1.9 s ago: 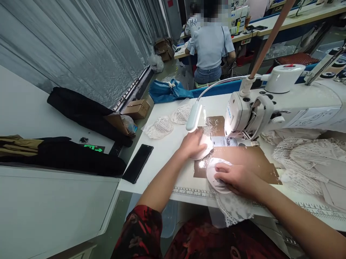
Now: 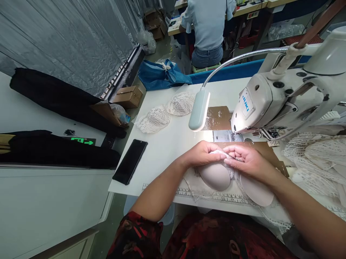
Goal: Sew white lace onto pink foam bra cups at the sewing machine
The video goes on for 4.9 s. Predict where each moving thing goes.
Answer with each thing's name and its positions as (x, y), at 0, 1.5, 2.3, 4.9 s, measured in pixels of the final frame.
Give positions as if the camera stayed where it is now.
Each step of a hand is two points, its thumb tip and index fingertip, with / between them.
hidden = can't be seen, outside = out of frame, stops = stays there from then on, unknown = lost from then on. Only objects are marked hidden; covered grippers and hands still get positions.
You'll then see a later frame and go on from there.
left hand: (226, 161)/(226, 161) (228, 159)/(226, 159) (232, 167)/(218, 165) outside

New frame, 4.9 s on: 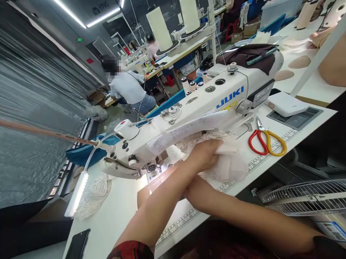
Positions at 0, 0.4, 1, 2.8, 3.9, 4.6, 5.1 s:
pink foam cup with white lace: (228, 160) (179, 213) (149, 238) (136, 250) outside (145, 258) (152, 238)
left hand: (217, 153)/(224, 143) (176, 208)/(175, 200) (136, 226)/(149, 212) (127, 240)/(133, 232) outside (105, 256)/(141, 229) outside

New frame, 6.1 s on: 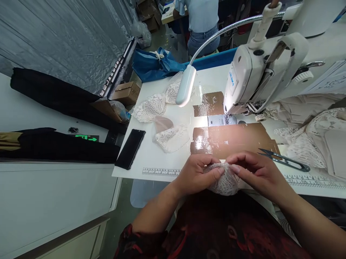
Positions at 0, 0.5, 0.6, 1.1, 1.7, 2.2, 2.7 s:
pink foam cup with white lace: (224, 179) (230, 177) (230, 175) (204, 124) (213, 132) (212, 136) (210, 128)
left hand: (225, 171)/(222, 174) (235, 176)/(228, 169) (237, 169)/(230, 168) (210, 126)/(205, 133) (240, 148)/(226, 159) (225, 131)/(227, 127) (223, 126)/(226, 122)
right hand: (230, 167)/(227, 166) (234, 162)/(235, 171) (233, 161)/(236, 169) (252, 135)/(246, 137) (234, 137)/(232, 140) (237, 134)/(226, 130) (237, 131)/(226, 126)

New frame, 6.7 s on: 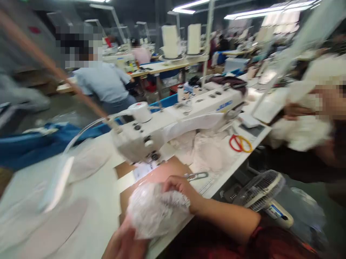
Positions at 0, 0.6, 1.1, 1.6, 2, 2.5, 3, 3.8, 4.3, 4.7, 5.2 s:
pink foam cup with white lace: (157, 209) (160, 209) (152, 216) (157, 206) (148, 245) (160, 227) (177, 200) (158, 242) (157, 236) (157, 234) (106, 217)
left hand: (146, 206)/(149, 195) (153, 228)/(152, 218) (154, 219)/(154, 200) outside (146, 251)/(144, 228) unknown
right hand: (160, 206)/(166, 195) (169, 200)/(171, 202) (152, 221)/(150, 224) (166, 199)/(167, 200) (154, 243)/(153, 244) (162, 227)/(175, 217) (187, 210)/(192, 202) (162, 212)/(169, 214) (159, 208)/(163, 204) (159, 211)/(165, 210) (166, 185)/(167, 182)

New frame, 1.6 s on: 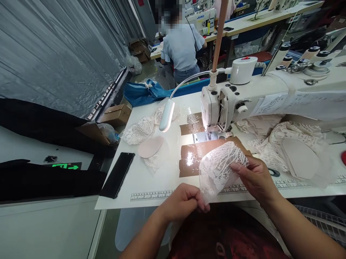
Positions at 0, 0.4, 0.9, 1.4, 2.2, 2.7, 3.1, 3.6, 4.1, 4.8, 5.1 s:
pink foam cup with white lace: (222, 168) (210, 189) (227, 185) (251, 178) (220, 192) (219, 188) (219, 187) (177, 152) (197, 149) (195, 142) (195, 142)
left hand: (204, 207)/(203, 212) (210, 192)/(207, 176) unknown
right hand: (231, 167)/(231, 169) (215, 191)/(212, 191) (225, 185)/(237, 186) (255, 189)/(260, 185) (224, 175)/(228, 180) (222, 170)/(222, 169) (221, 172)/(224, 175) (231, 155)/(229, 154) (220, 153)/(215, 155) (221, 149)/(210, 145) (223, 151)/(210, 145)

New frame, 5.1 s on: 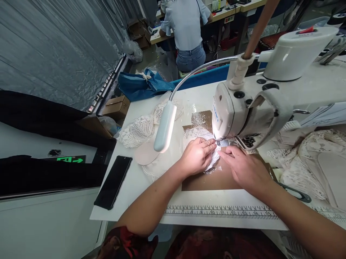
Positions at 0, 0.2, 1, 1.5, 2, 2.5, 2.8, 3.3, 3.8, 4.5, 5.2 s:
pink foam cup with white lace: (201, 147) (201, 146) (213, 181) (215, 175) (207, 164) (201, 163) (202, 163) (204, 163) (201, 160) (201, 160) (200, 151)
left hand: (212, 154)/(218, 146) (211, 152)/(215, 142) (215, 177)/(221, 168) (216, 166)/(219, 152) (207, 158)/(217, 150) (213, 163)/(212, 167) (211, 162)/(210, 166) (211, 167)/(216, 165) (212, 172)/(223, 168) (212, 171)/(222, 160) (208, 158)/(218, 149)
right hand: (235, 161)/(219, 152) (236, 161)/(220, 154) (233, 164)/(220, 158) (235, 159)/(223, 154) (234, 158)/(223, 152) (236, 160)/(227, 155) (233, 164)/(222, 157) (241, 172)/(226, 172) (242, 174)/(229, 174) (240, 171)/(227, 171) (237, 163)/(223, 159)

